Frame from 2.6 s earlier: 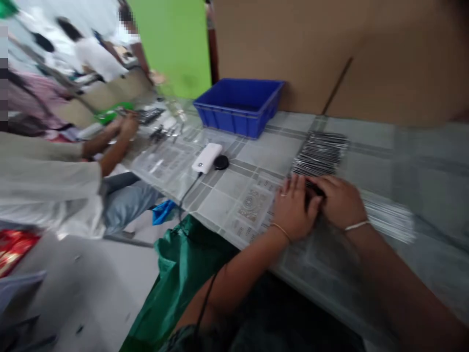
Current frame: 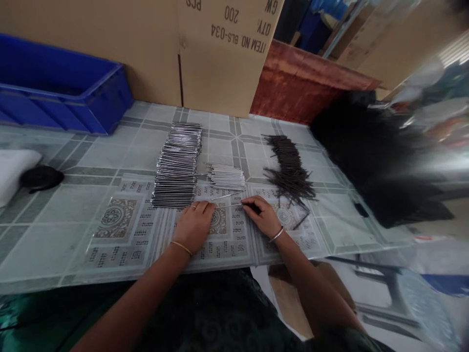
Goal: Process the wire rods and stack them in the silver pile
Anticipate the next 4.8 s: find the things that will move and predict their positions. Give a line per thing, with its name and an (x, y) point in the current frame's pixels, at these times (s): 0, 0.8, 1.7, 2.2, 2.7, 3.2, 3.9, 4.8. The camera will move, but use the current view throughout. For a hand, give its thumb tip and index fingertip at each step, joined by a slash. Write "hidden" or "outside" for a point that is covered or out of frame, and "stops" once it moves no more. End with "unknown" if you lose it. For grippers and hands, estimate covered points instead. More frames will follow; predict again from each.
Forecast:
thin silver rod: (223, 198) (226, 213) hidden hidden hidden hidden hidden hidden
thin black tube: (251, 205) (243, 212) hidden hidden hidden hidden hidden hidden
left hand: (208, 214)/(214, 208) (219, 219)/(222, 213) (182, 189)/(171, 173) (183, 188)/(168, 170) (161, 177)/(152, 168) (162, 175)/(157, 167) (206, 217)/(216, 212) (225, 213)/(221, 211)
right hand: (244, 206)/(241, 204) (237, 215)/(233, 211) (172, 179)/(169, 178) (230, 198)/(224, 193) (207, 186)/(203, 184) (185, 199)/(182, 196) (224, 210)/(219, 207) (291, 201)/(282, 193)

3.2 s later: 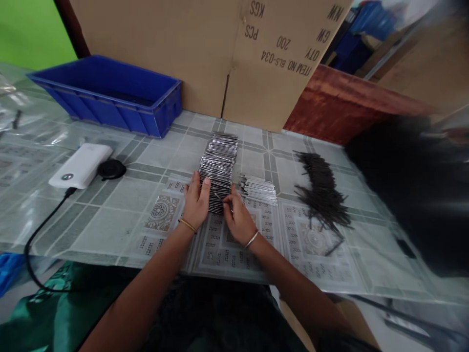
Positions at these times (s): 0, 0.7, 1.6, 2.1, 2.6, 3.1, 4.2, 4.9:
thin silver rod: hidden (249, 218) (244, 217) (252, 226) (252, 224) (255, 226) (258, 222) hidden
thin black tube: hidden hidden (331, 224) (334, 249) (276, 227) (273, 226) (270, 223) hidden
left hand: (209, 179)/(201, 171) (243, 225)/(251, 222) (263, 224)/(258, 221) (261, 221)/(259, 225) (256, 221)/(258, 221) (247, 229)/(246, 227) (256, 227)/(258, 215) (196, 184)/(192, 175)
right hand: (224, 204)/(221, 201) (259, 221)/(254, 218) (328, 223)/(318, 213) (328, 247)/(322, 243) (268, 228)/(264, 227) (275, 231)/(266, 225) (262, 225)/(258, 220) (196, 188)/(195, 185)

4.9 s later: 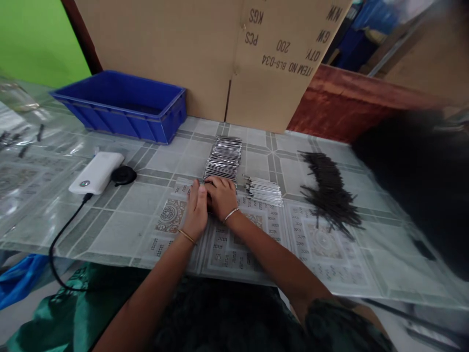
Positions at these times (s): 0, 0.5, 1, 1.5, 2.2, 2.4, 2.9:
left hand: (203, 187)/(199, 179) (209, 185)/(200, 176) (210, 188)/(194, 172) (222, 220)/(220, 196) (214, 214)/(207, 200) (214, 212)/(207, 198) (213, 214)/(206, 197)
right hand: (203, 192)/(202, 188) (212, 202)/(219, 179) (277, 208)/(271, 189) (321, 226)/(311, 221) (240, 227)/(238, 214) (235, 216)/(232, 211) (270, 213)/(266, 206)

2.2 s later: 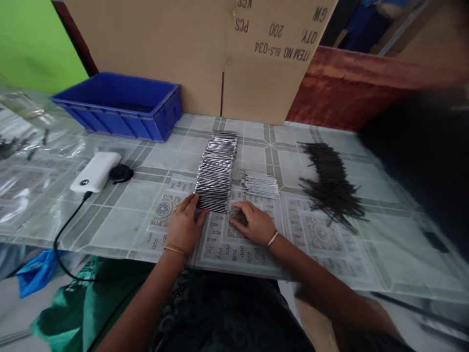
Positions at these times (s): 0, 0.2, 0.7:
right hand: (233, 220)/(232, 208) (228, 209)/(226, 205) (264, 206)/(260, 199)

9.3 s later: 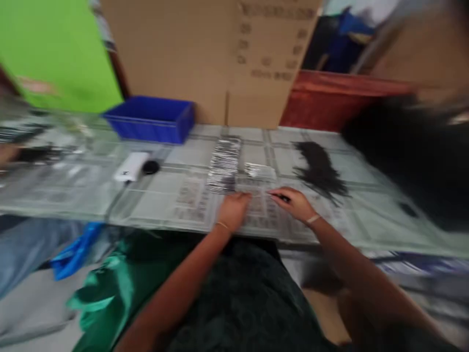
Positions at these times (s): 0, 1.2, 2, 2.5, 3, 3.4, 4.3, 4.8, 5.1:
thin black tube: (282, 198) (278, 194) (275, 196) (266, 199) hidden hidden hidden hidden hidden
left hand: (249, 202)/(252, 198) (250, 200)/(254, 198) (247, 199)/(250, 197) (251, 201)/(255, 196) (214, 185)/(202, 176) (216, 179)/(208, 172) (239, 182)/(229, 167) (262, 182)/(265, 180) (260, 179)/(264, 181)
right hand: (272, 199)/(269, 197) (271, 196)/(266, 194) (267, 196)/(263, 195) (263, 199)/(257, 197) (218, 194)/(216, 193) (224, 195)/(222, 179) (291, 182)/(297, 165) (309, 193)/(307, 187) (306, 189)/(306, 188)

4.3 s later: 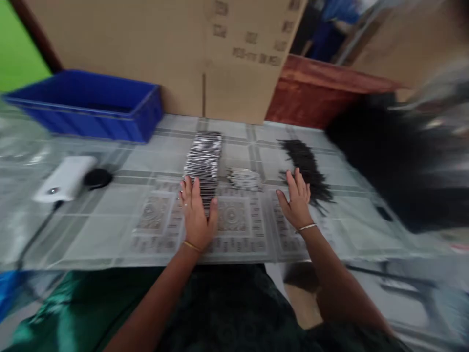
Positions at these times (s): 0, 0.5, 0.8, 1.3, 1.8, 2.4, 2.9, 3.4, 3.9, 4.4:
thin silver rod: hidden hidden hidden (247, 194) (239, 204) (237, 209) (238, 208) (242, 211) (240, 211) (232, 212)
thin black tube: hidden hidden (298, 194) (300, 190) (279, 199) (257, 221) (270, 211) (263, 213) (262, 213) (245, 211)
left hand: (219, 200)/(206, 180) (247, 192)/(251, 189) (246, 189)/(249, 189) (245, 203)/(247, 196) (248, 209)/(242, 207) (242, 208)/(241, 204) (229, 217)/(235, 209) (229, 219)/(236, 212) (230, 218)/(236, 212) (237, 219)/(230, 197)
right hand: (281, 193)/(288, 173) (298, 202)/(295, 194) (294, 196)/(294, 195) (296, 192)/(294, 189) (274, 202)/(269, 195) (246, 223)/(246, 223) (263, 211)/(257, 208) (255, 213)/(249, 210) (256, 213)/(250, 211) (241, 218)/(238, 213)

